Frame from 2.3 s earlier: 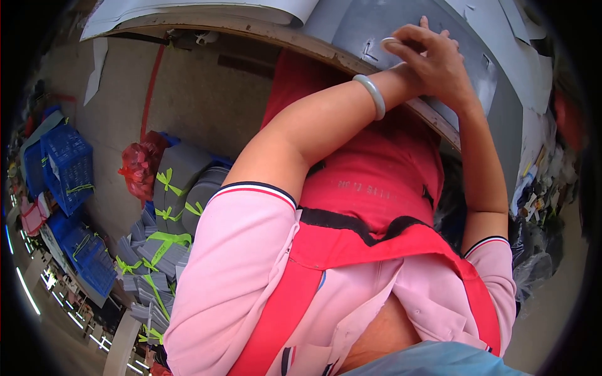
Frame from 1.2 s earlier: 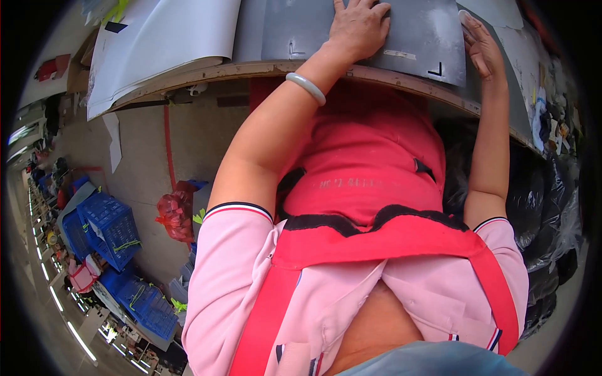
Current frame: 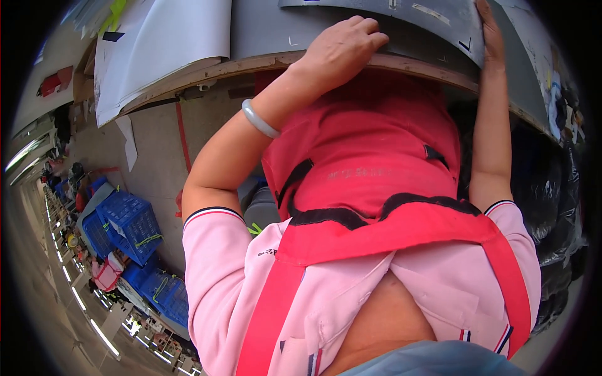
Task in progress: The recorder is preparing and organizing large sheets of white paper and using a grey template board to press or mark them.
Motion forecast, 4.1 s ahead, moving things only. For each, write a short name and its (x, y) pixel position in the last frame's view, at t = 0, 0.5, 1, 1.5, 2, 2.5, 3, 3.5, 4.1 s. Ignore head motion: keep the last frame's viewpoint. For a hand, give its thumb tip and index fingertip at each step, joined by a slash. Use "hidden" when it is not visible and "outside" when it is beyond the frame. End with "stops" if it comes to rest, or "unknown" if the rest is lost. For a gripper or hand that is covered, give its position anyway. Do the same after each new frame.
grey template board with slots: (404, 8) (395, 4) (413, 2) (411, 8) (411, 6) (403, 2) (408, 7) outside (393, 4)
white tailor's chalk: hidden (514, 29) (496, 34) (496, 30) (490, 22) (482, 19) (479, 21) (473, 9) (478, 15)
large grey sheet with white back: (404, 42) (535, 70) (184, 13) (196, 15) (171, 34) stops
left hand: (372, 47)/(383, 38) (426, 6)/outside (74, 59)/(73, 58) (125, 88)/(127, 91) (300, 78)/(305, 75) (321, 63)/(324, 61) (318, 58)/(322, 60) (325, 60)/(331, 62) (333, 84)/(336, 76)
right hand: (483, 1)/outside (513, 34)/(499, 21) (499, 35)/(483, 25) (498, 32)/(490, 27) (495, 28)/(489, 22) (485, 23)/(478, 22) (481, 22)/(474, 20) (478, 13)/(471, 8) (479, 16)/(478, 16)

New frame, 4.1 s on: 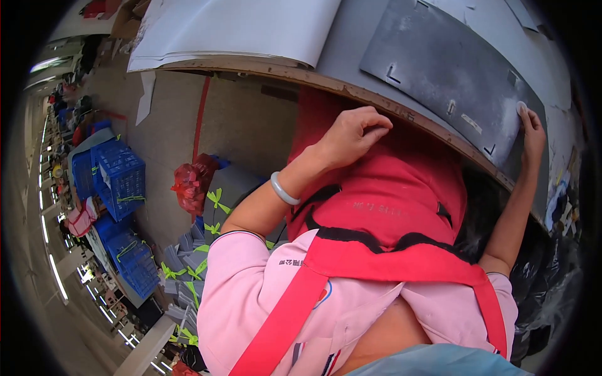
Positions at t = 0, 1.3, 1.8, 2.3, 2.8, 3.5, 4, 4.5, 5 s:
grey template board with slots: (456, 75) (434, 92) (425, 82) (426, 70) stops
white tailor's chalk: (521, 107) hidden hidden (508, 91) (484, 138) (483, 140) (504, 85) (491, 54) (496, 65)
left hand: (384, 131)/(388, 125) (385, 100)/(380, 89) (383, 98)/(377, 88) (459, 88)/(455, 80) (460, 83)/(461, 68) unknown
right hand: (521, 109)/(520, 107) (507, 91)/(505, 97) (504, 88)/(503, 93) (507, 89)/(507, 88) (484, 140)/(486, 135) (485, 138)/(487, 133) (503, 87)/(502, 87) (492, 54)/(495, 52) (497, 58)/(497, 56)

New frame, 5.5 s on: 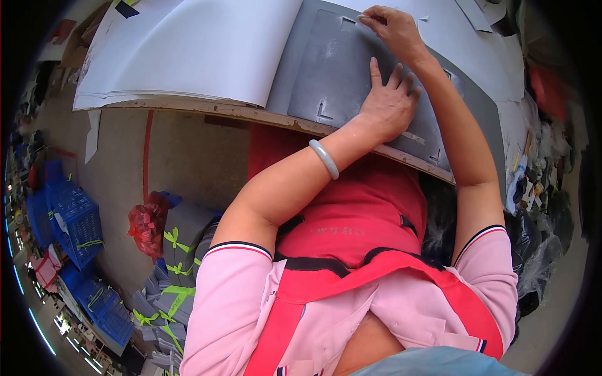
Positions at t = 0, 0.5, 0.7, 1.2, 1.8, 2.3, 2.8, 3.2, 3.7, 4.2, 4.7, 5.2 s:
grey template board with slots: (381, 85) (381, 85) (381, 85) (381, 85) (381, 85) (381, 85) (381, 85) (381, 85) (432, 48) (437, 97) (426, 99) (449, 70)
white tailor's chalk: (362, 17) (350, 17) (346, 19) (335, 92) (329, 101) (344, 98) (458, 102) (465, 93) (478, 90) (468, 91) (491, 106) (487, 128)
large grey sheet with white back: (484, 118) (484, 118) (484, 118) (484, 118) (484, 118) (484, 118) (484, 118) (484, 118) (484, 118) (404, 118) (424, 145) (349, 70)
left hand: (412, 104)/(415, 86) (414, 102)/(415, 86) (413, 103)/(415, 87) (415, 101)/(417, 82) (417, 105)/(419, 85) (420, 98)/(420, 83) (415, 98)/(415, 83) (413, 97)/(414, 82) (405, 148)/(407, 139) (395, 138)/(400, 133) (474, 151)/(486, 145) outside
right hand: (362, 20)/(366, 15) (351, 14)/(356, 15) (352, 12)/(350, 13) (331, 82)/(337, 80) (332, 100)/(329, 92) (347, 93)/(350, 80) (456, 102)/(457, 103) (471, 99)/(465, 95) (476, 92)/(469, 84) (470, 95)/(464, 87) (496, 117)/(491, 108) (489, 133)/(478, 119)

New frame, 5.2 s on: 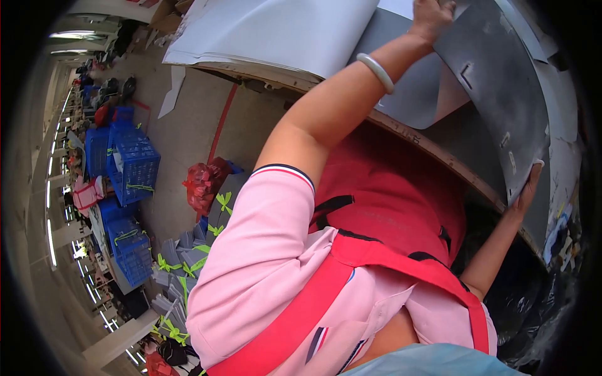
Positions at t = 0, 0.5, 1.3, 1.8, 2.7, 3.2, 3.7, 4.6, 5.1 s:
grey template board with slots: (503, 89) (476, 99) (440, 101) (440, 113) (440, 112) (441, 98) stops
white tailor's chalk: (538, 163) (533, 153) (510, 116) (508, 127) (510, 132) (511, 134) (487, 164) (500, 148) (503, 89)
large grey sheet with white back: (419, 80) (301, 31) (294, 38) stops
left hand: outside (214, 33)/(211, 35) (401, 101)/(402, 88) (390, 113)/(392, 99) (389, 113)/(388, 106) (465, 122)/(460, 116) (471, 113)/(471, 102) (469, 115)/(473, 102) (470, 118)/(477, 102)
right hand: (539, 167)/(532, 153) (533, 155)/(527, 146) (510, 119)/(510, 118) (507, 129)/(507, 134) (504, 131)/(508, 136) (508, 133)/(511, 133) (489, 165)/(489, 161) (498, 147)/(498, 145) (507, 92)/(508, 90)

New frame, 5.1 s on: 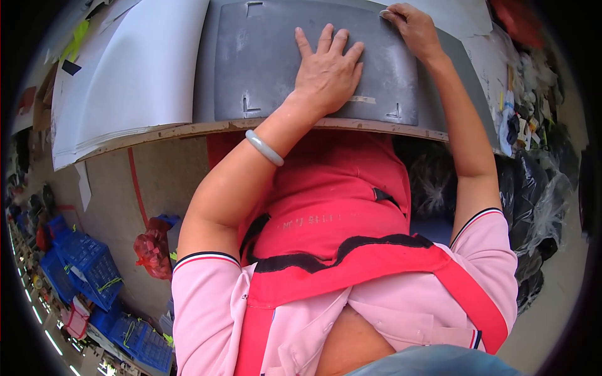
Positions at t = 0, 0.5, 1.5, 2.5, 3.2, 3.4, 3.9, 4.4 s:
grey template board with slots: (318, 56) (318, 56) (318, 56) (318, 56) (318, 56) (318, 56) (318, 56) (351, 52)
white tailor's chalk: (386, 14) (391, 17) (249, 1) (262, 93) (253, 98) (266, 79) (421, 38) hidden
large grey sheet with white back: (466, 85) (466, 85) (466, 85) (466, 85) (466, 85) (466, 85) (466, 85) (357, 87)
left hand: (357, 64)/(359, 43) (355, 64)/(355, 44) (367, 65)/(362, 43) (367, 63)/(363, 43) (367, 60)/(365, 40) (364, 56)/(364, 36) (351, 61)/(343, 45) (317, 110)/(318, 94)
right hand: (392, 16)/(392, 14) (389, 14)/(392, 16) (243, 1)/outside (254, 88)/(263, 84) (253, 97)/(257, 86) (278, 72)/(280, 63) (421, 35)/(419, 34) (406, 23)/(402, 22)

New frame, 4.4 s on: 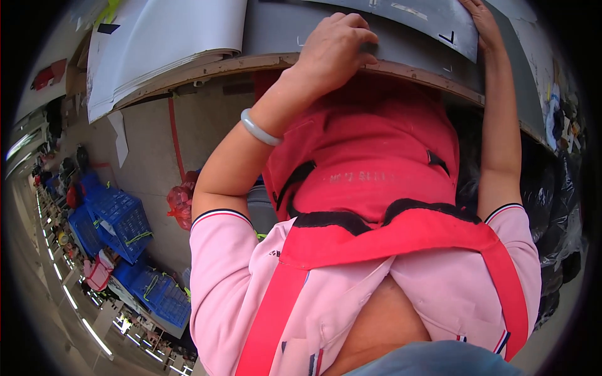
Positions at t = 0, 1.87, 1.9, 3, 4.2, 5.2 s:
grey template board with slots: (409, 11) (413, 24) (416, 24) outside (382, 22) (377, 29)
white tailor's chalk: hidden hidden hidden (505, 49) (460, 6) hidden
large grey sheet with white back: (414, 49) (401, 49) (404, 49) outside (197, 24) (197, 24)
left hand: (376, 56)/(378, 41) (361, 52)/(365, 46) (347, 48)/(357, 40) unknown
right hand: outside outside outside (503, 49)/(498, 46) (464, 9)/(464, 12) (458, 10)/(459, 15)

